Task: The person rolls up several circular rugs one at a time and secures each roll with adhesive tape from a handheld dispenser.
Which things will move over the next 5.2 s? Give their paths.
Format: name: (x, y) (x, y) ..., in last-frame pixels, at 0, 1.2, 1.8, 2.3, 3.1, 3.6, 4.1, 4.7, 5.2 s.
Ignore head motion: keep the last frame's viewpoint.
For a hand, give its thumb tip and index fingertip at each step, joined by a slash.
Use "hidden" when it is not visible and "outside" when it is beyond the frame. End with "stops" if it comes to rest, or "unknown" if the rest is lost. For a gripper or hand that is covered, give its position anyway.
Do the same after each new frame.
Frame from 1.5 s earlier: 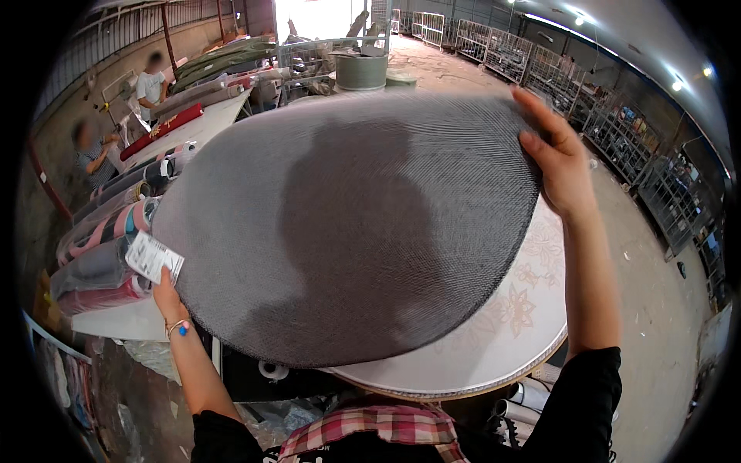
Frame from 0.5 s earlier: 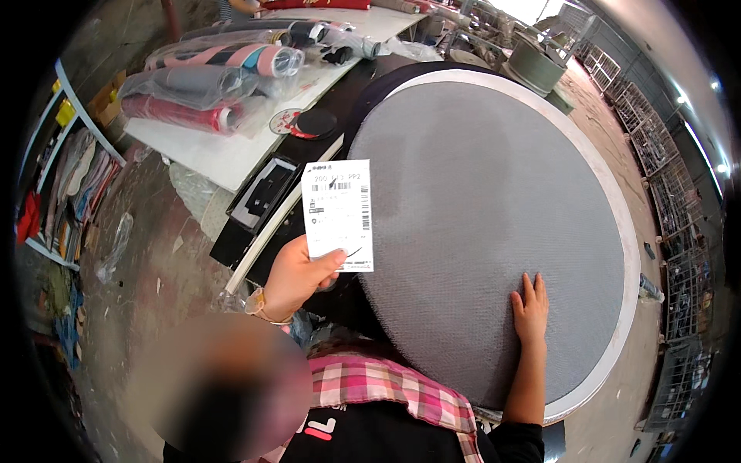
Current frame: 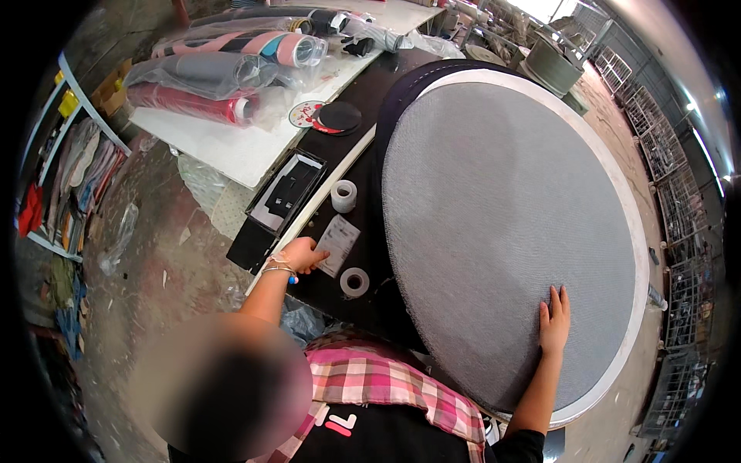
round gray and purple rug: (507, 241) (507, 241) (512, 242) (512, 245) (509, 256) (505, 261) (508, 249) (527, 241) (531, 220)
small black product tag: hidden (483, 302) (583, 286) (583, 286) (583, 286) (583, 286) (583, 286) hidden hidden
left hand: (326, 256)/(314, 256) (437, 322)/(456, 290) (470, 297)/(455, 274) (453, 306)/(473, 279) (487, 311)/(486, 288) (509, 287)/(493, 257) (490, 274)/(512, 246) (513, 239)/(536, 213) (532, 209)/(547, 189)
right hand: (543, 306)/(554, 289) (494, 289)/(487, 281) (502, 370)/(516, 364) (499, 363)/(530, 347) (533, 349)/(545, 351) (541, 347)/(561, 331) (540, 323)/(565, 303) (556, 276)/(576, 262) (558, 244)/(578, 227)

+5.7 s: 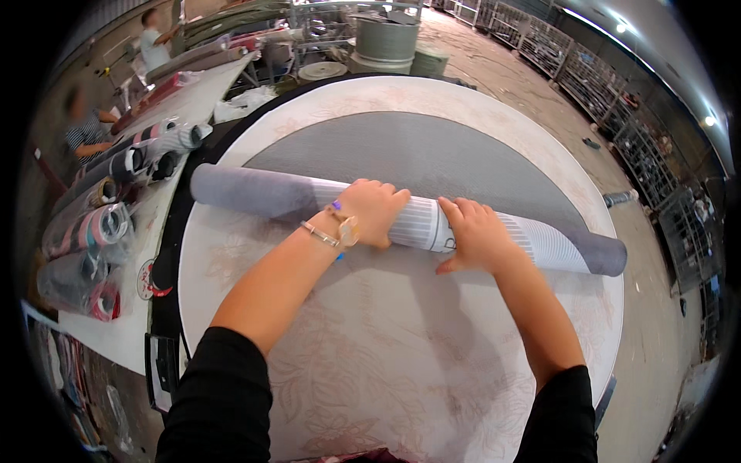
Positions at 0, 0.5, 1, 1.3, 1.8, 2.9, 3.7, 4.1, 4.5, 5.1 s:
round gray and purple rug: (411, 214) (380, 391) (349, 363) (369, 339) (379, 338) (358, 371) (399, 302) (406, 284) (411, 315) (392, 401)
white paper shipping label: (215, 411) (215, 411) (215, 411) (215, 411) (205, 403) hidden (140, 311) (155, 266) (132, 346) (124, 441)
left hand: (382, 239)/(397, 203) (378, 450)/(379, 436) (369, 438)/(361, 418) (212, 406)/(202, 401) (194, 407)/(190, 402) (162, 322)/(165, 315) (383, 332)/(376, 280) (379, 327)/(394, 283) (381, 356)/(406, 336) (364, 443)/(377, 432)
right hand: (446, 247)/(445, 200) (459, 450)/(444, 433) (420, 408)/(440, 384) (431, 354)/(445, 352) (441, 349)/(448, 349) (454, 373)/(463, 373) (452, 290)/(463, 292) (451, 258)/(455, 267) (454, 296)/(461, 297) (427, 419)/(444, 416)

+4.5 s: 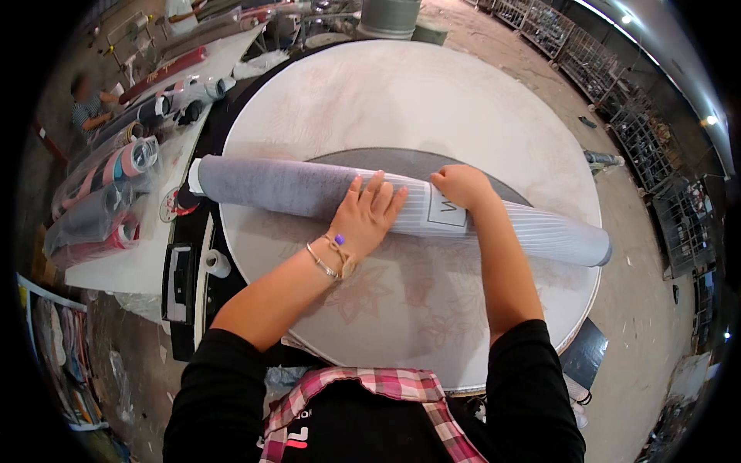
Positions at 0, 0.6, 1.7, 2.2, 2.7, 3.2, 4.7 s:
round gray and purple rug: (405, 206) (391, 281) (393, 281) (393, 281) (393, 281) (393, 281) (409, 163)
white paper shipping label: (195, 176) (154, 254) (170, 253) (170, 253) (170, 253) (170, 253) (215, 131)
roll of clear wrapping tape: hidden hidden (250, 302) (456, 204) (425, 200) hidden hidden
left hand: (383, 211)/(402, 187) (369, 295)/(380, 278) (245, 297)/(246, 252) (439, 184)/(434, 171) (397, 160)/(399, 160) (383, 210)/(385, 214) (418, 145)/(411, 144)
right hand: (436, 176)/(443, 184) (422, 266)/(437, 274) (397, 231)/(394, 215) (455, 202)/(458, 184) (416, 227)/(450, 178) (430, 355)/(445, 309) (421, 176)/(441, 161)

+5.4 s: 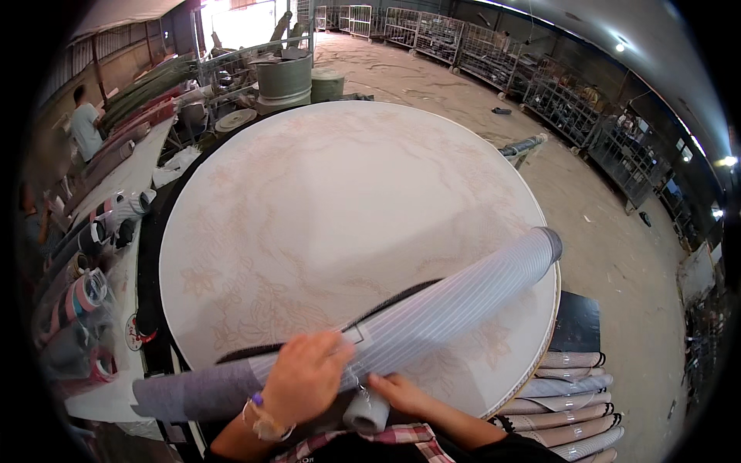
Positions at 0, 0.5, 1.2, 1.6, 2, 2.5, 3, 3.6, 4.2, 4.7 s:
round gray and purple rug: (365, 341) (327, 306) (290, 248) (343, 363) (402, 370) (541, 449) (551, 458) (551, 458) hidden hidden
roll of clear wrapping tape: (367, 411) (343, 385) (345, 375) (374, 441) (380, 443) outside outside outside (234, 434) hidden
left hand: (334, 364)/(335, 346) (307, 335)/(299, 295) (315, 255)/(301, 236) (123, 382)/(114, 377) (113, 412)/(110, 399) (405, 445)/(405, 442) outside outside/(411, 460) (239, 433)/(215, 419) (236, 437)/(230, 431)
right hand: (358, 374)/(359, 387) (335, 357)/(336, 346) (334, 342)/(325, 353) (364, 404)/(347, 402) (399, 424)/(366, 398) (556, 462)/(546, 459) outside outside/(426, 456) (370, 450)/(355, 419) (376, 441)/(365, 430)

